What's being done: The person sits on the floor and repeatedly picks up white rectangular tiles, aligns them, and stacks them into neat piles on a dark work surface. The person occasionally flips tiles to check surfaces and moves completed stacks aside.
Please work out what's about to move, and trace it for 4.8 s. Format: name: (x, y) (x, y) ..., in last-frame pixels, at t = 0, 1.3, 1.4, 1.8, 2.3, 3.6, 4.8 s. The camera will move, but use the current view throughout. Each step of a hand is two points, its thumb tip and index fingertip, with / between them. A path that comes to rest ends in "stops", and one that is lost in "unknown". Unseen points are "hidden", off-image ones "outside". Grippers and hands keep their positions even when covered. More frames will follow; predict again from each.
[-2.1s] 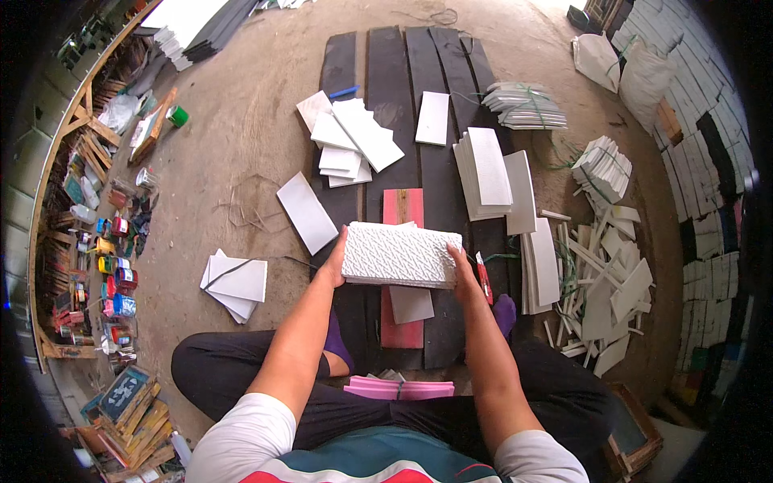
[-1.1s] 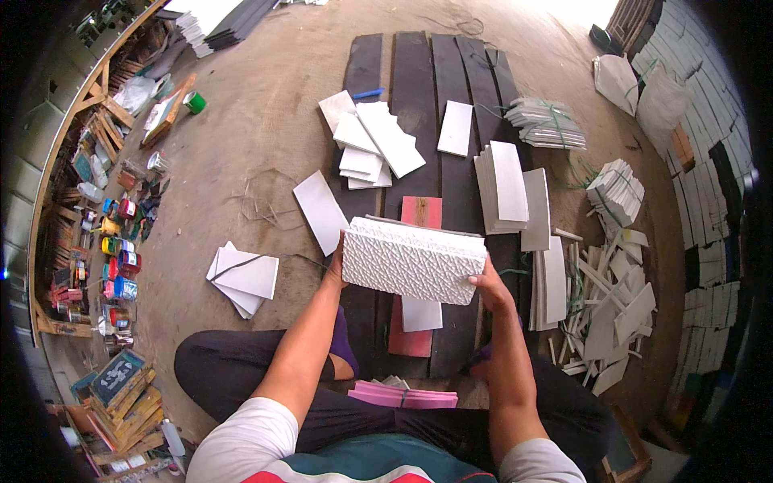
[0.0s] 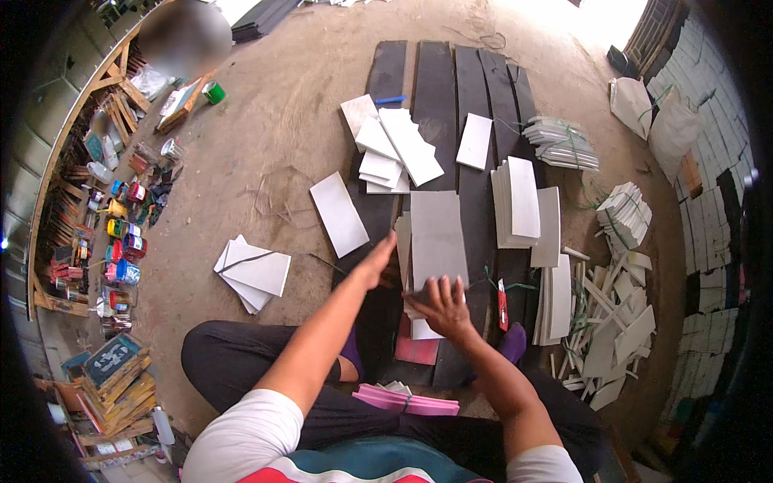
large stack of white tiles: (407, 256) (427, 254) (432, 252) (432, 258) (436, 257) (425, 259) (429, 256)
small stack of gray tiles: (437, 242) (472, 238) (485, 232) (466, 187) (446, 122) stops
left hand: (396, 230)/(392, 240) (416, 272)/(420, 249) (419, 270)/(421, 250) (443, 278)/(418, 253) (445, 281)/(419, 255) (390, 263)/(385, 254) (412, 284)/(402, 268)
right hand: (425, 305)/(409, 294) (478, 258)/(484, 255) (493, 252)/(494, 253) (475, 197)/(475, 204) (454, 191)/(471, 190) (492, 266)/(492, 259) (434, 283)/(456, 273)

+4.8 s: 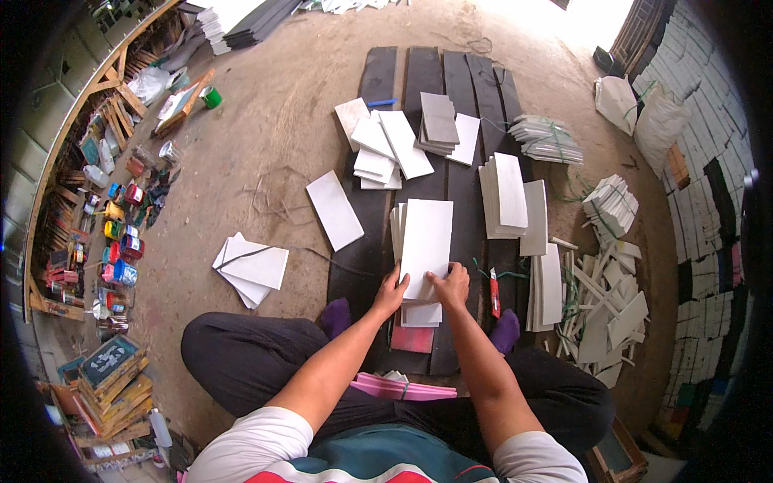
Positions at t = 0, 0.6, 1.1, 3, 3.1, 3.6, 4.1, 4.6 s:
large stack of white tiles: (424, 249) (421, 254) (436, 254) (426, 263) (426, 264) (466, 241) (442, 255) (490, 247)
left hand: (408, 275)/(399, 260) (406, 277)/(392, 263) (404, 280)/(395, 266) (401, 291)/(398, 272) (401, 293)/(398, 273) (408, 284)/(395, 266) (412, 286)/(410, 273) (404, 275)/(392, 265)
right hand: (429, 274)/(450, 265) (483, 261)/(485, 256) (457, 274)/(457, 265) (438, 280)/(445, 271) (435, 282)/(443, 274) (466, 260)/(480, 245) (452, 271)/(455, 260) (492, 265)/(500, 255)

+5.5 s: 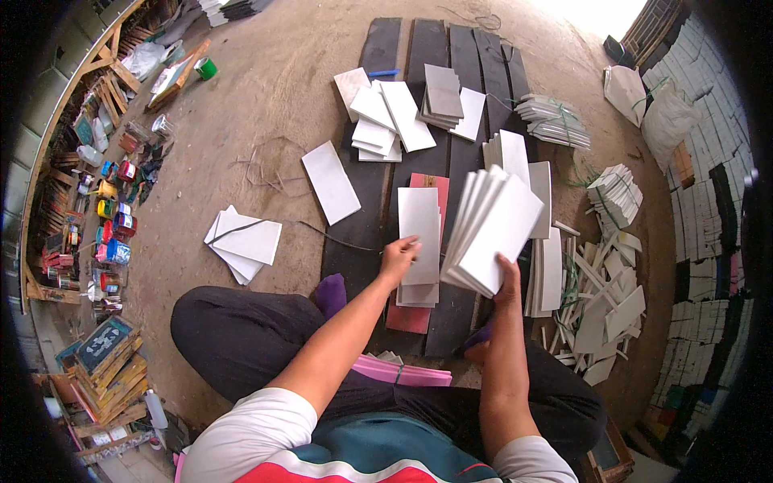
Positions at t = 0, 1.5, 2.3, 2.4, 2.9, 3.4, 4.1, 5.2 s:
large stack of white tiles: (494, 232) (454, 241) (486, 237) (482, 232) (445, 238) (483, 246) (447, 249) (436, 248)
white rectangular tile: hidden (498, 214) (574, 284) stops
small stack of white tiles: (419, 245) (419, 245) (419, 245) (419, 245) (418, 246) (417, 247) (364, 216) (406, 228)
left hand: (414, 247)/(411, 239) (470, 240)/(466, 229) (551, 285)/(549, 260) (522, 246)/(517, 218) (436, 238)/(425, 216) (421, 280)/(392, 269) (374, 239)/(357, 224) (399, 239)/(397, 231)
right hand: (499, 253)/(491, 243) (469, 258)/(474, 244) (475, 257)/(483, 249) (478, 255)/(485, 245) (452, 260)/(456, 241) (484, 266)/(485, 256) (452, 268)/(456, 255) (426, 246)/(438, 244)

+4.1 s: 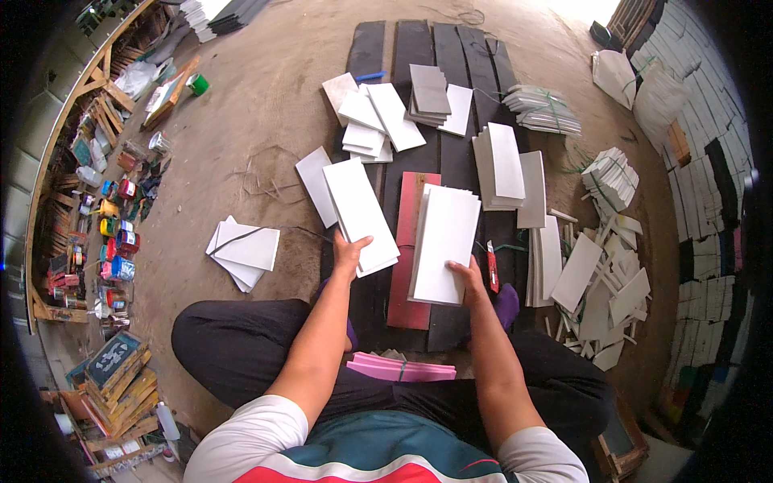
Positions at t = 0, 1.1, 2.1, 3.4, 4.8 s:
large stack of white tiles: (444, 244) (433, 244) (416, 256) (415, 251) (423, 245)
small stack of white tiles: (360, 217) (400, 225) (427, 243) hidden hidden
off-white rectangular tile: (533, 190) (533, 190) (533, 190) (525, 176) (426, 237)
left hand: (372, 239)/(354, 226) (395, 237)/(393, 230) (401, 258)/(394, 254) (413, 264)/(383, 242) (420, 255)/(400, 235)
right hand: (450, 263)/(454, 250) (422, 242)/(435, 240) (439, 263)/(456, 244) (515, 216)/(532, 204) (430, 258)/(447, 243)

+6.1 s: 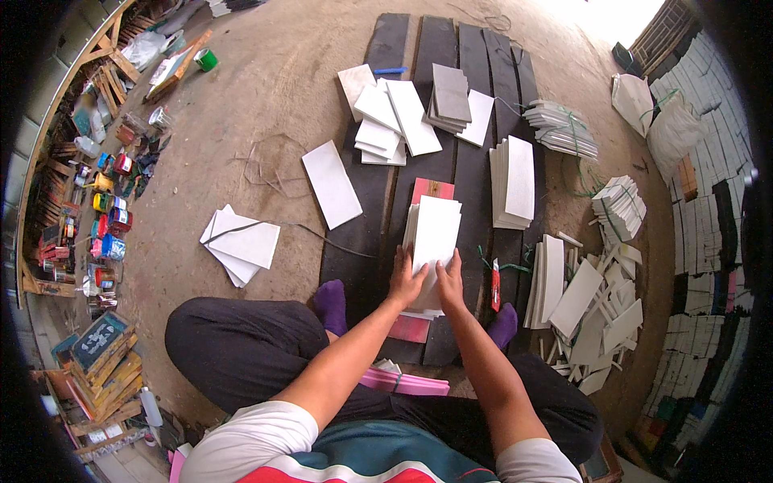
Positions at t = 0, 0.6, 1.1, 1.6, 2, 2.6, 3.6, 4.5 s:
loose bunch of white tiles: (378, 140) (378, 140) (378, 140) (378, 140) (373, 145) (343, 125) (371, 182) (343, 213)
white rectangular tile: hidden hidden hidden hidden hidden hidden (394, 172) (454, 214)
left hand: (427, 266)/(407, 243) (423, 270)/(405, 246) (433, 264)/(433, 239) (420, 248)/(412, 224) (370, 143)/(355, 153) (325, 156)/(315, 156) (373, 239)/(345, 219) (335, 245)/(313, 249)
right hand: (439, 263)/(456, 249) (440, 271)/(454, 268) (458, 252)/(461, 254) (448, 187)/(459, 184) (405, 181)/(415, 176) (403, 182)/(412, 179) (364, 205)/(398, 200) (467, 228)/(472, 224)

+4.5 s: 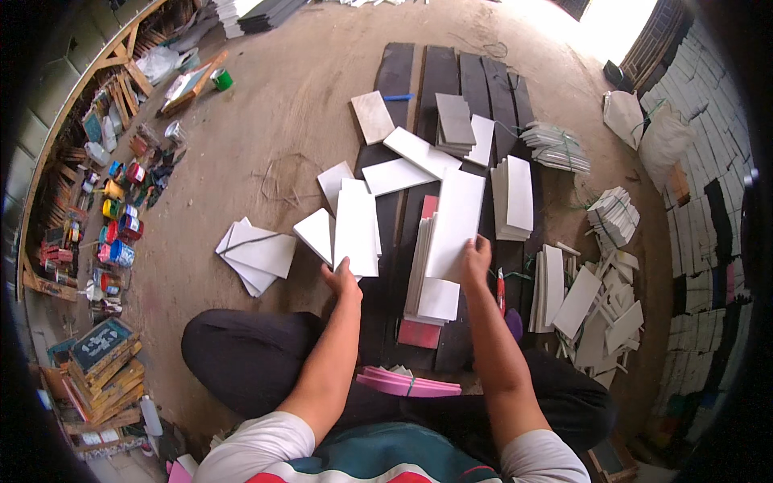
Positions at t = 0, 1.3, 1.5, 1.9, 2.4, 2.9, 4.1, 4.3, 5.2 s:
large stack of white tiles: (432, 273) (428, 259) (435, 257) (423, 252) (426, 253) (427, 253) (428, 257) (428, 254) (432, 260)
white rectangular tile: (455, 226) (483, 267) stops
left hand: (345, 258)/(322, 263) (418, 283)/(412, 283) (416, 275)/(404, 265) (437, 276)/(410, 255) (433, 275)/(404, 249) (439, 270)/(434, 248) (430, 273)/(415, 249) (430, 270)/(414, 248) (406, 264)/(382, 255)
right hand: (468, 237)/(472, 234) (426, 291)/(446, 284) (427, 293)/(464, 281) (413, 296)/(456, 272) (413, 297)/(451, 267) (411, 301)/(450, 268) (415, 305)/(454, 269) (416, 302)/(454, 266) (428, 298)/(466, 265)

